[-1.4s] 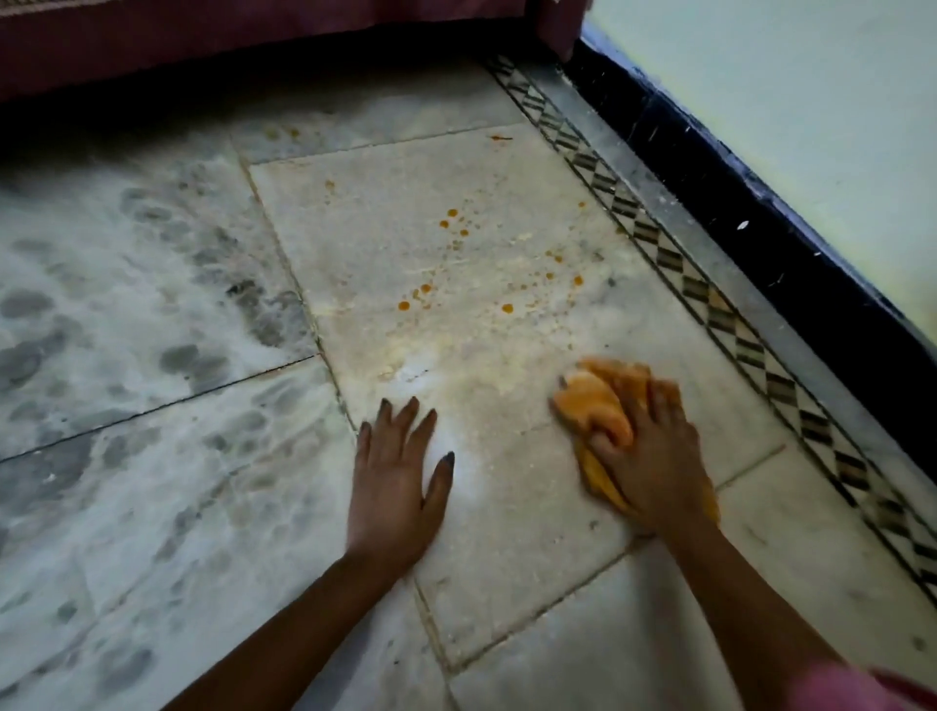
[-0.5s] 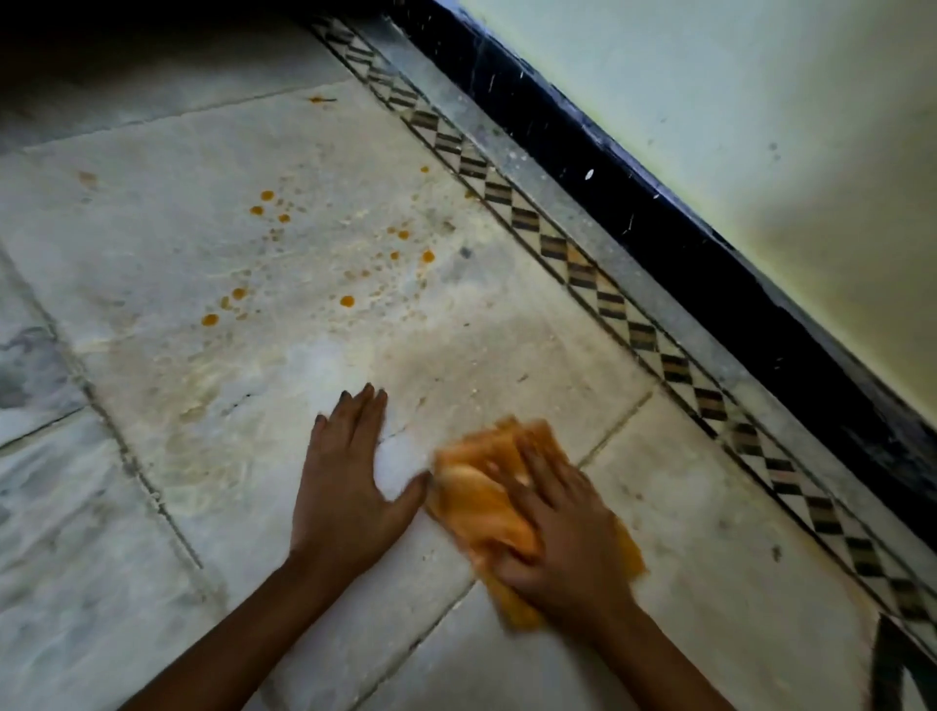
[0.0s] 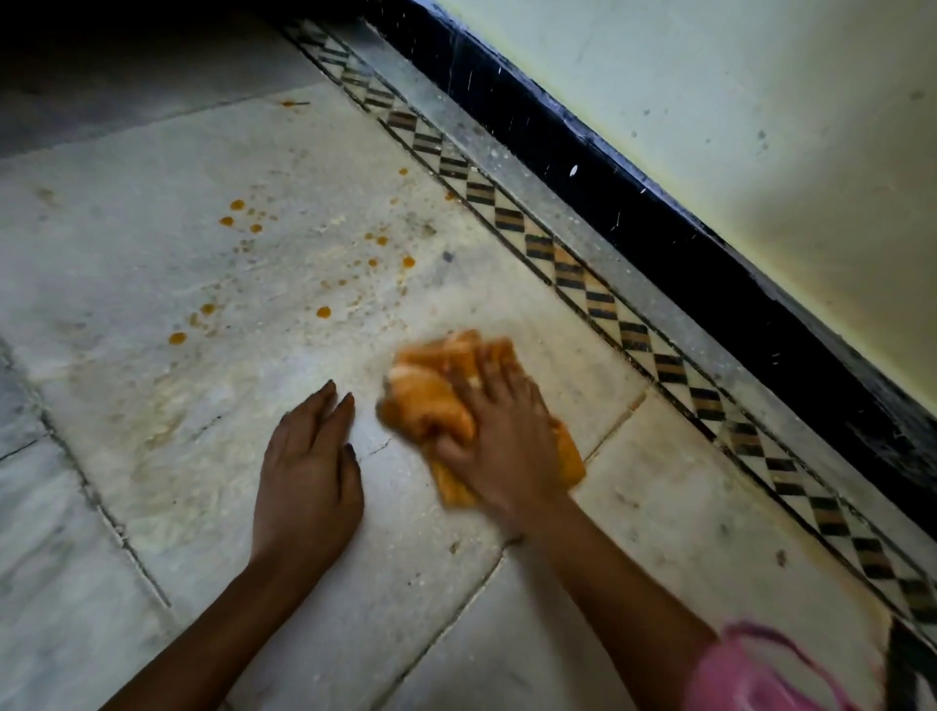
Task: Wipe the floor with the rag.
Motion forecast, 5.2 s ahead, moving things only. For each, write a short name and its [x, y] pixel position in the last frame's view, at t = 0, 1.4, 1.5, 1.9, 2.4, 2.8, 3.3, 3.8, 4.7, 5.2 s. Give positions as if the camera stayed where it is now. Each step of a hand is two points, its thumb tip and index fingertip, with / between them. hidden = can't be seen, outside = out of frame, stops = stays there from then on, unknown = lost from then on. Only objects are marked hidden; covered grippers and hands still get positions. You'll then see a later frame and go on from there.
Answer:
orange patterned rag: [476, 419] [332, 475] [370, 573] [269, 389] [344, 405] [264, 590] [95, 524] [198, 412] [238, 704] [28, 547]
left hand: [346, 448]/[345, 400] [187, 515]/[164, 459] [154, 526]/[134, 472] [30, 605]/[28, 546] outside/[21, 549] outside outside outside [202, 604]/[193, 583] outside
right hand: [425, 433]/[452, 352] [270, 516]/[281, 408] [330, 639]/[305, 521] [183, 417]/[260, 350] [288, 422]/[322, 336] [206, 665]/[196, 542] outside/[21, 472] [112, 444]/[172, 361] [220, 582]/[179, 551] [139, 302]/outside

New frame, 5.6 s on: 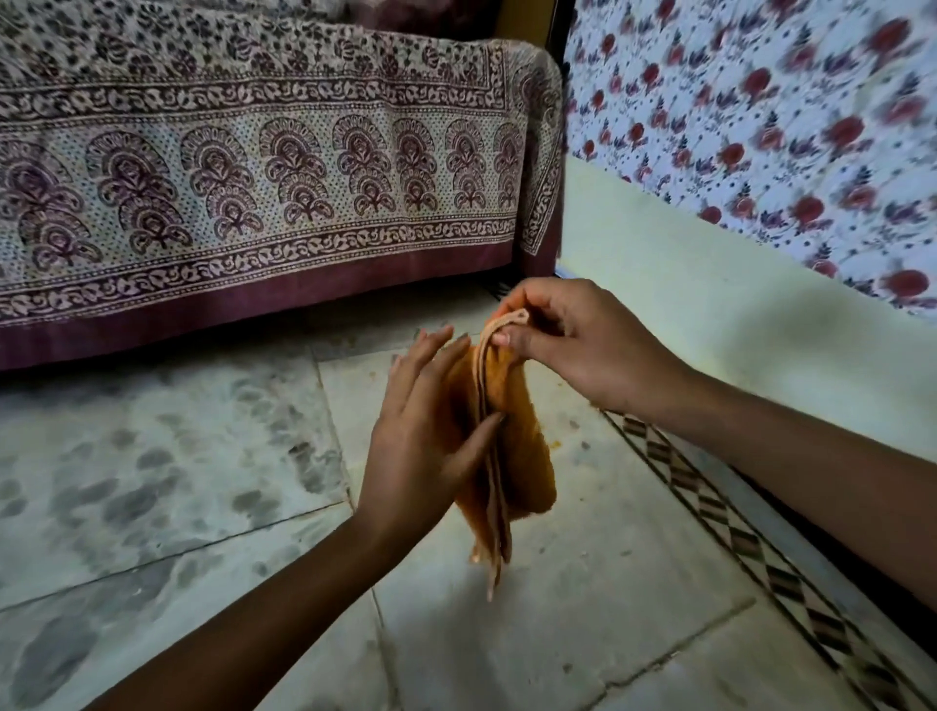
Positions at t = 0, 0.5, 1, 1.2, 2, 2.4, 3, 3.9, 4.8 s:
orange patterned rag: [502, 440] [584, 432] [558, 454] [553, 438] [608, 479] [539, 418] [565, 476] [571, 513] [519, 390]
left hand: [505, 411]/[468, 327] [470, 406]/[524, 372] [601, 355]/[610, 292] [507, 298]/[566, 344] [590, 446]/[579, 412] [499, 409]/[511, 381] [425, 455]/[423, 444] [421, 451]/[421, 441] [421, 442]/[416, 437]
right hand: [491, 328]/[480, 326] [645, 256]/[645, 253] [614, 366]/[598, 317] [570, 389]/[559, 381] [630, 465]/[627, 403] [558, 437]/[559, 417] [546, 461]/[572, 446] [551, 507]/[574, 483] [488, 394]/[521, 365]

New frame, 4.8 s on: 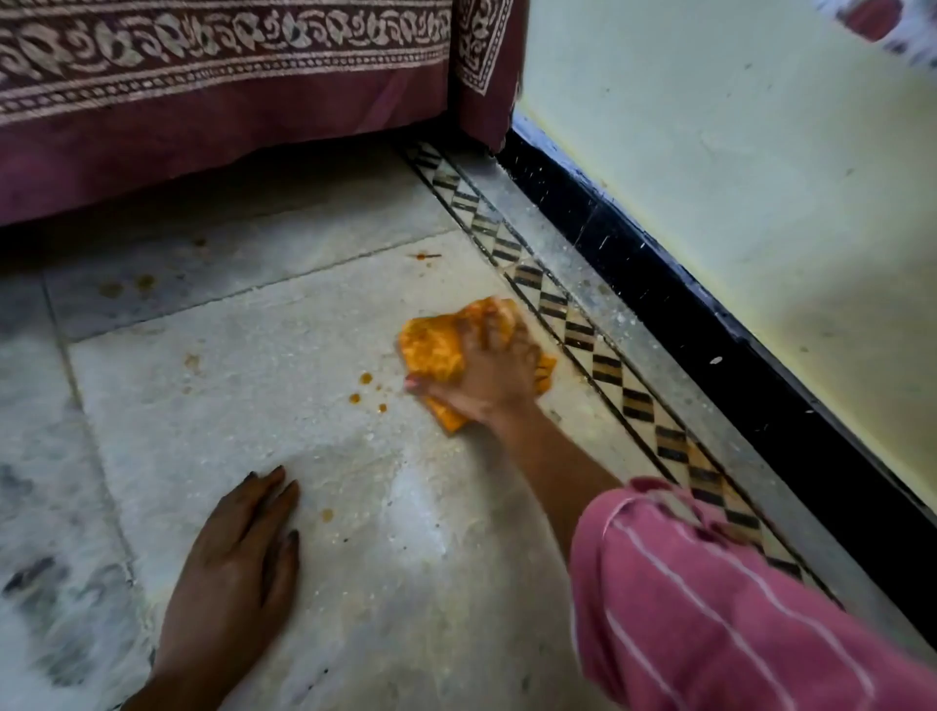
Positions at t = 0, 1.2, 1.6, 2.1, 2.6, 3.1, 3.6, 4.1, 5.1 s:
orange patterned rag: [468, 361] [374, 382] [480, 493] [418, 622] [229, 598] [275, 373] [293, 329] [316, 332] [236, 362]
left hand: [298, 526]/[294, 487] [178, 564]/[186, 519] [118, 578]/[134, 531] [101, 586]/[115, 532] [57, 586]/[58, 525] [31, 567]/[33, 478] [20, 449]/[17, 417] [11, 416]/[14, 391] outside
right hand: [417, 378]/[468, 312] [322, 405]/[354, 336] [443, 528]/[466, 432] [380, 702]/[374, 575] [175, 700]/[182, 561] [186, 389]/[274, 321] [240, 355]/[275, 296] [279, 357]/[305, 302] [226, 415]/[198, 349]

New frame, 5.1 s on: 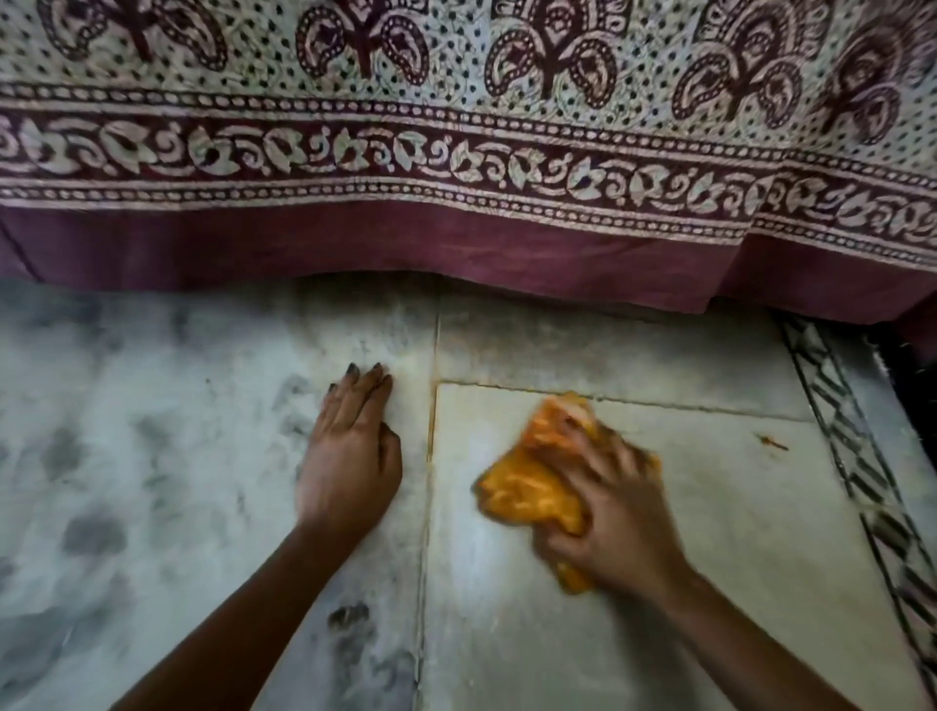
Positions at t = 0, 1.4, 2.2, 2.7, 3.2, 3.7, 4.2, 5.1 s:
orange patterned rag: [564, 484] [803, 548] [729, 376] [822, 427] [822, 588] [756, 577] [786, 531] outside
left hand: [384, 423]/[385, 372] [662, 507]/[585, 420] [659, 461]/[629, 418] [618, 449]/[580, 396] [601, 473]/[585, 422] [621, 542]/[618, 482] [652, 570]/[645, 513] [700, 673]/[657, 590]
right hand: [534, 535]/[531, 444] [768, 586]/[773, 494] [685, 377]/[713, 339] [777, 432]/[799, 389] [783, 631]/[782, 532] [717, 621]/[726, 519] [739, 543]/[771, 471] outside

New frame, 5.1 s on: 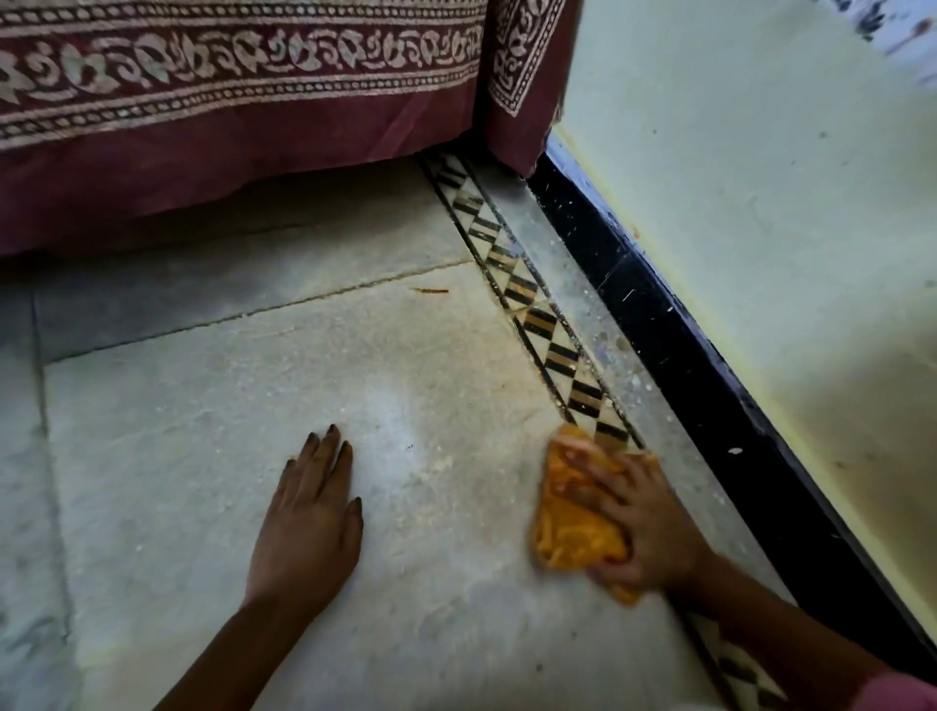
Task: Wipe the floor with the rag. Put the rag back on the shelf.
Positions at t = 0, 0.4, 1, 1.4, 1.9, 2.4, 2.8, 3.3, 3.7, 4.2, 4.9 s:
orange patterned rag: [593, 510] [441, 375] [410, 441] [297, 327] [171, 301] hidden hidden hidden hidden hidden hidden
left hand: [355, 495]/[340, 451] [333, 454]/[317, 405] [345, 436]/[334, 387] [313, 324]/[276, 271] [106, 176]/[199, 211] unknown
right hand: [574, 562]/[552, 473] [396, 406]/[425, 327] [443, 388]/[434, 368] [247, 211]/[253, 104] [189, 193]/[193, 186] unknown

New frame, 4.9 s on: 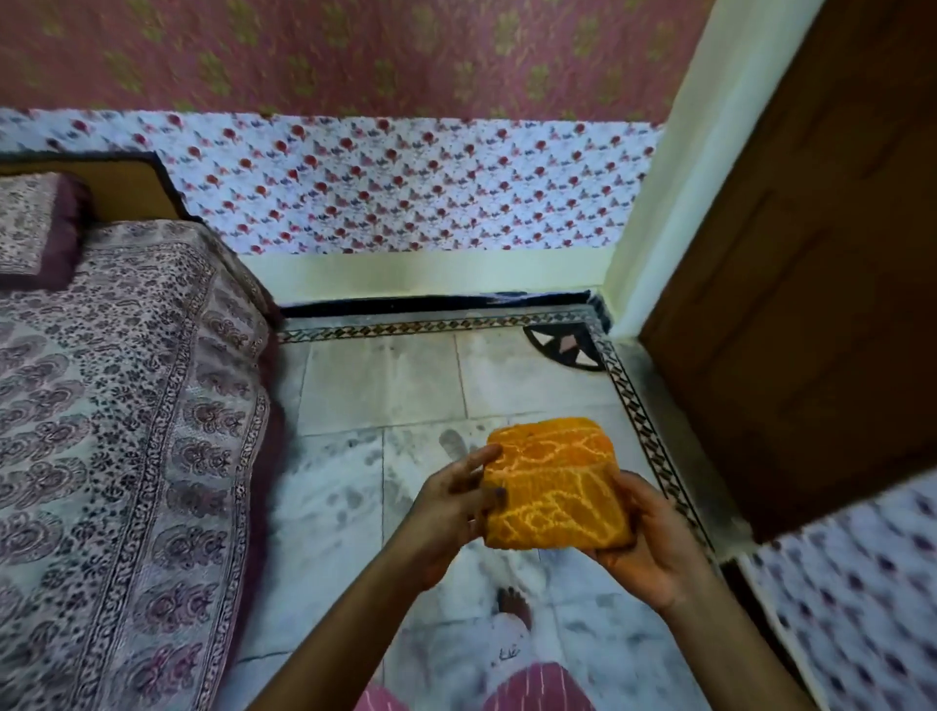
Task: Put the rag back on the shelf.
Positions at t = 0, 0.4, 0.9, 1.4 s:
orange patterned rag: [553, 487] outside hidden outside
left hand: [498, 495]/[499, 449] outside/[692, 699] outside outside
right hand: [609, 491]/[571, 466] outside unknown

